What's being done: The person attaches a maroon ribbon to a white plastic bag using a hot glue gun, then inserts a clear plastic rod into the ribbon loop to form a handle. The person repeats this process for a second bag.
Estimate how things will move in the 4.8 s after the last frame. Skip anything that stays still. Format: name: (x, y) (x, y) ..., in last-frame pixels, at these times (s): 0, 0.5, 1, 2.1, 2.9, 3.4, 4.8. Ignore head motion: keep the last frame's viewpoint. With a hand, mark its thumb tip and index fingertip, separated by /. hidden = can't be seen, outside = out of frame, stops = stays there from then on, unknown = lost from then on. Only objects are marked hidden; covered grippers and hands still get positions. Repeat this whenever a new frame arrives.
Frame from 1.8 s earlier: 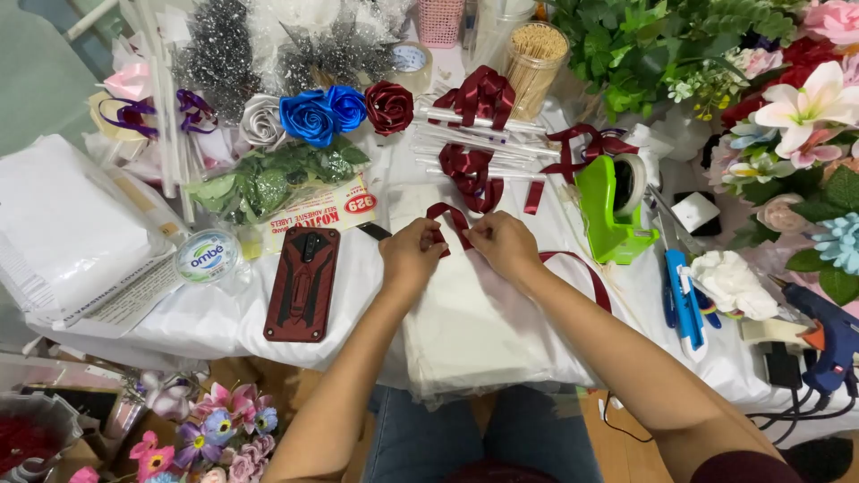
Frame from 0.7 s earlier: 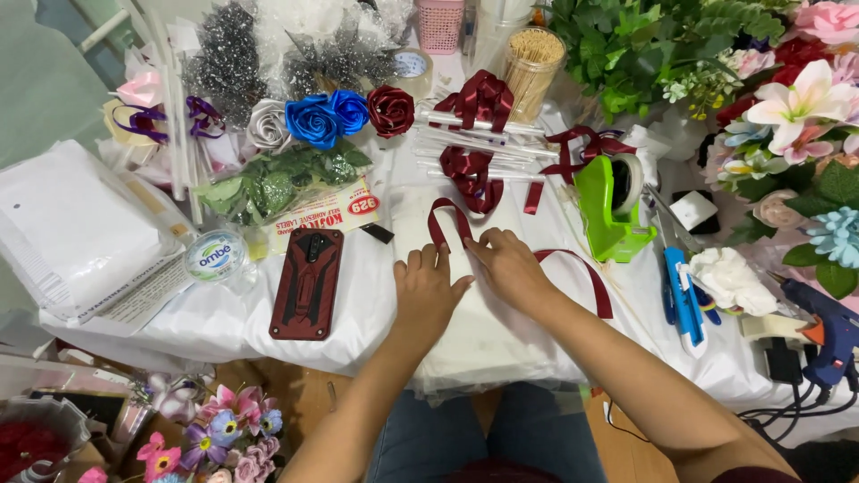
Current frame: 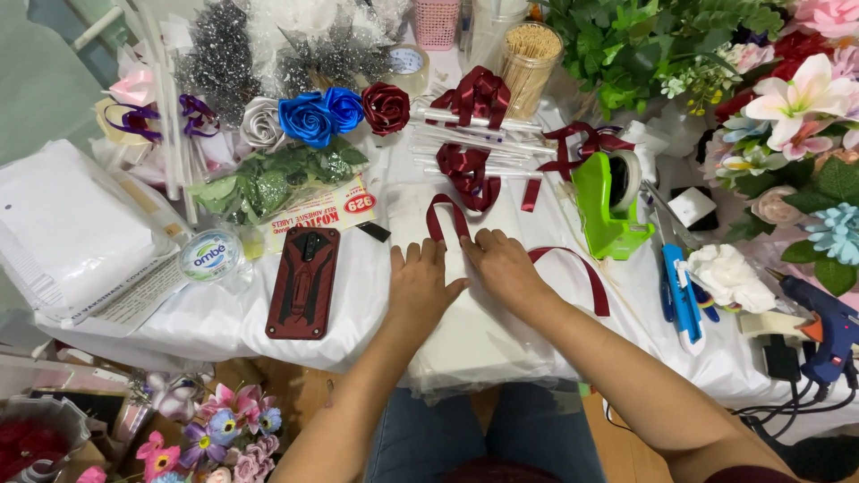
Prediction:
blue hot glue gun: (829, 317) (829, 317) (829, 317) (829, 317) outside (739, 330) (573, 249)
maroon ribbon strip: (444, 204) (451, 215) (451, 215) (451, 215) (451, 215) (451, 215) (573, 189)
left hand: (470, 281)/(437, 246) (469, 279)/(442, 243) (466, 279)/(434, 237) (364, 290)/(337, 287) (492, 305)/(449, 268) (495, 345)/(465, 271) (496, 249)/(483, 252)
right hand: (479, 256)/(467, 245) (485, 258)/(465, 240) (491, 255)/(469, 233) (759, 260)/(762, 262) outside/(854, 347) (724, 372)/(710, 341) (561, 269)/(561, 262)

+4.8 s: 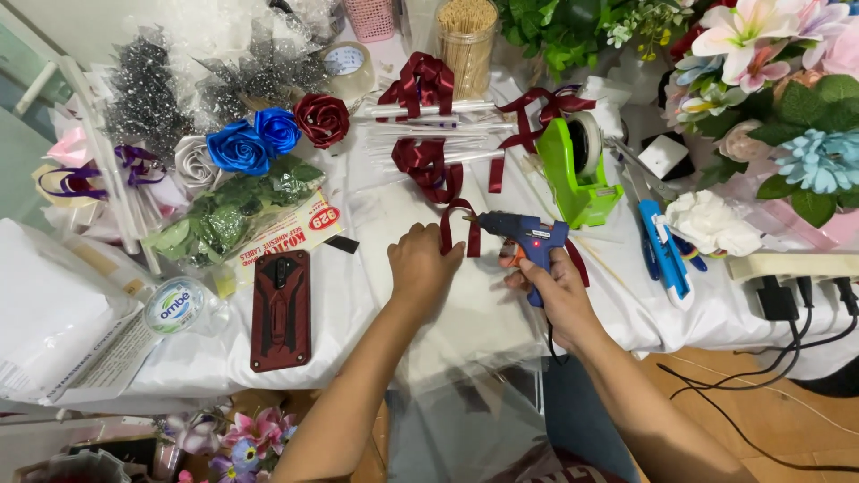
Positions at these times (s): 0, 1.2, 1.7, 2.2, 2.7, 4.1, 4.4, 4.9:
blue hot glue gun: (532, 235) (510, 243) (508, 244) (510, 244) (509, 248) (598, 219) stops
left hand: (457, 246)/(444, 252) (439, 246)/(436, 244) (438, 243)/(434, 243) (438, 243)/(434, 243) (438, 242)/(435, 242) (429, 274)/(444, 259) stops
right hand: (521, 258)/(522, 250) (503, 261)/(505, 259) (501, 263)/(504, 262) (503, 266)/(506, 265) (504, 267)/(505, 267) (606, 242)/(582, 240) (604, 247)/(580, 249) (605, 249)/(581, 253)

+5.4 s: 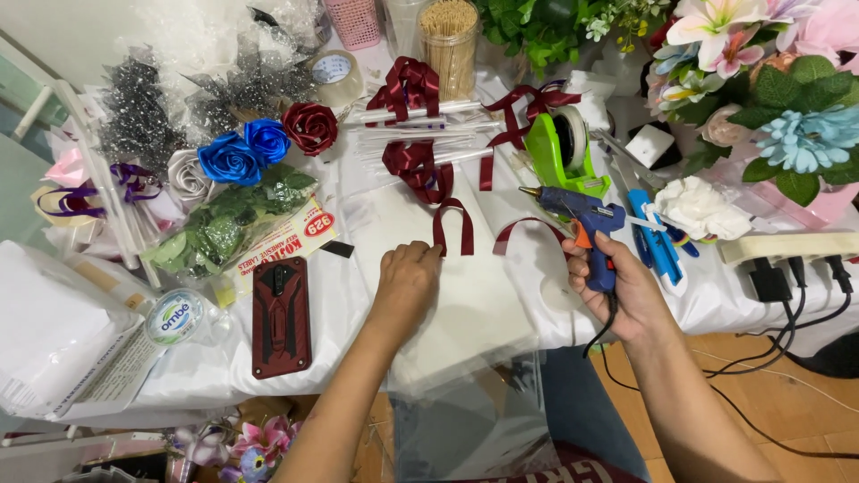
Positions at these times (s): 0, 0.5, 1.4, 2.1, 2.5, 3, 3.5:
blue hot glue gun: (589, 215) (592, 217) (605, 217) (593, 223) (587, 226) (604, 221) (807, 236)
left hand: (422, 274)/(437, 252) (429, 268)/(438, 250) (395, 235)/(389, 237) (436, 264)/(438, 252) (437, 257)/(438, 250) (417, 258)/(415, 246) (380, 279)/(377, 286)
right hand: (596, 240)/(573, 245) (599, 238)/(574, 245) (611, 238)/(587, 240) (602, 246)/(579, 251) (596, 254)/(575, 259) (611, 245)/(591, 250) (783, 266)/(804, 273)

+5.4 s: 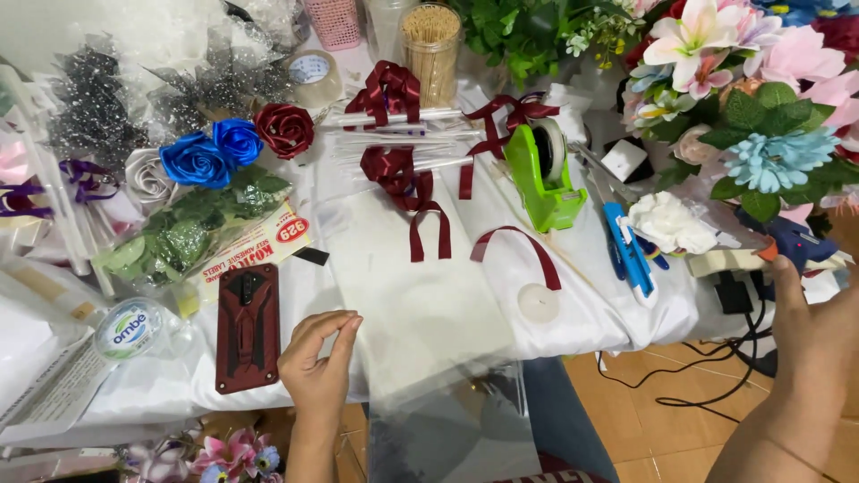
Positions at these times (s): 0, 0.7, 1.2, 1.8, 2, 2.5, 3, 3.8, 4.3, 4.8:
maroon ribbon strip: (428, 212) (428, 212) (426, 222) (377, 248) (411, 253) (411, 219) stops
maroon ribbon strip: (519, 229) (519, 229) (519, 229) (519, 229) (519, 229) (519, 229) (512, 230) (557, 249) (541, 260) (531, 274)
clear plastic bag: (444, 372) (450, 367) (470, 379) (499, 354) (508, 372) (443, 360) (449, 371) (444, 359) stops
left hand: (358, 321)/(355, 320) (465, 372)/(453, 334) (473, 378)/(463, 334) (441, 374)/(465, 333) (441, 380)/(479, 350) (405, 355)/(376, 307) (465, 375)/(439, 315) (523, 268)/(518, 247) (535, 286)/(529, 234) (526, 293)/(545, 282)

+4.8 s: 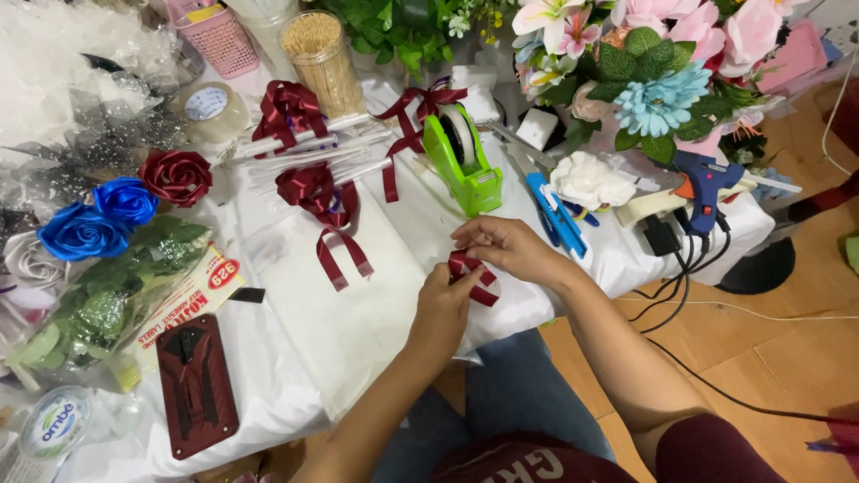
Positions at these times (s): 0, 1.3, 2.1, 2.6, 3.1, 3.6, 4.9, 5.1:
blue hot glue gun: (706, 178) (712, 190) (557, 271) (555, 270) (547, 274) (539, 274) (549, 285) (547, 288)
right hand: (468, 254)/(451, 238) (711, 224)/(737, 207) (566, 303)/(564, 274) (571, 303)/(568, 276) (566, 308)/(570, 281) (563, 307)/(556, 273) (562, 312)/(561, 291) (564, 316)/(567, 297)

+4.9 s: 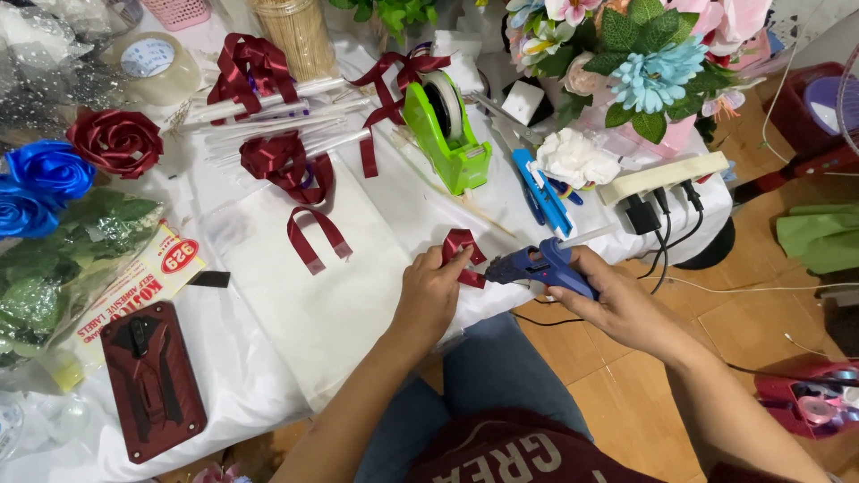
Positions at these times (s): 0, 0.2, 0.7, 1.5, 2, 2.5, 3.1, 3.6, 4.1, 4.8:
blue hot glue gun: (544, 267) (541, 270) (520, 290) (687, 190) (698, 161) (698, 162) (707, 167) stops
maroon ribbon strip: (460, 241) (459, 242) (461, 242) (458, 245) (460, 248) (459, 246) (449, 238) (423, 230) (449, 255) (443, 245)
left hand: (453, 276)/(470, 250) (457, 275)/(471, 250) (461, 276)/(470, 251) (458, 278)/(465, 253) (457, 281)/(467, 251) (458, 279)/(465, 247) (455, 267)/(459, 239) (439, 264)/(431, 231) (459, 282)/(463, 250) (447, 271)/(443, 240)
right hand: (556, 295)/(554, 273) (557, 298)/(559, 279) (541, 311)/(535, 285) (676, 211)/(693, 211) (698, 172)/(710, 184) (690, 178)/(725, 182) (508, 283)/(509, 277) (453, 278)/(452, 266) (476, 252)/(475, 237) (471, 272)/(469, 255)

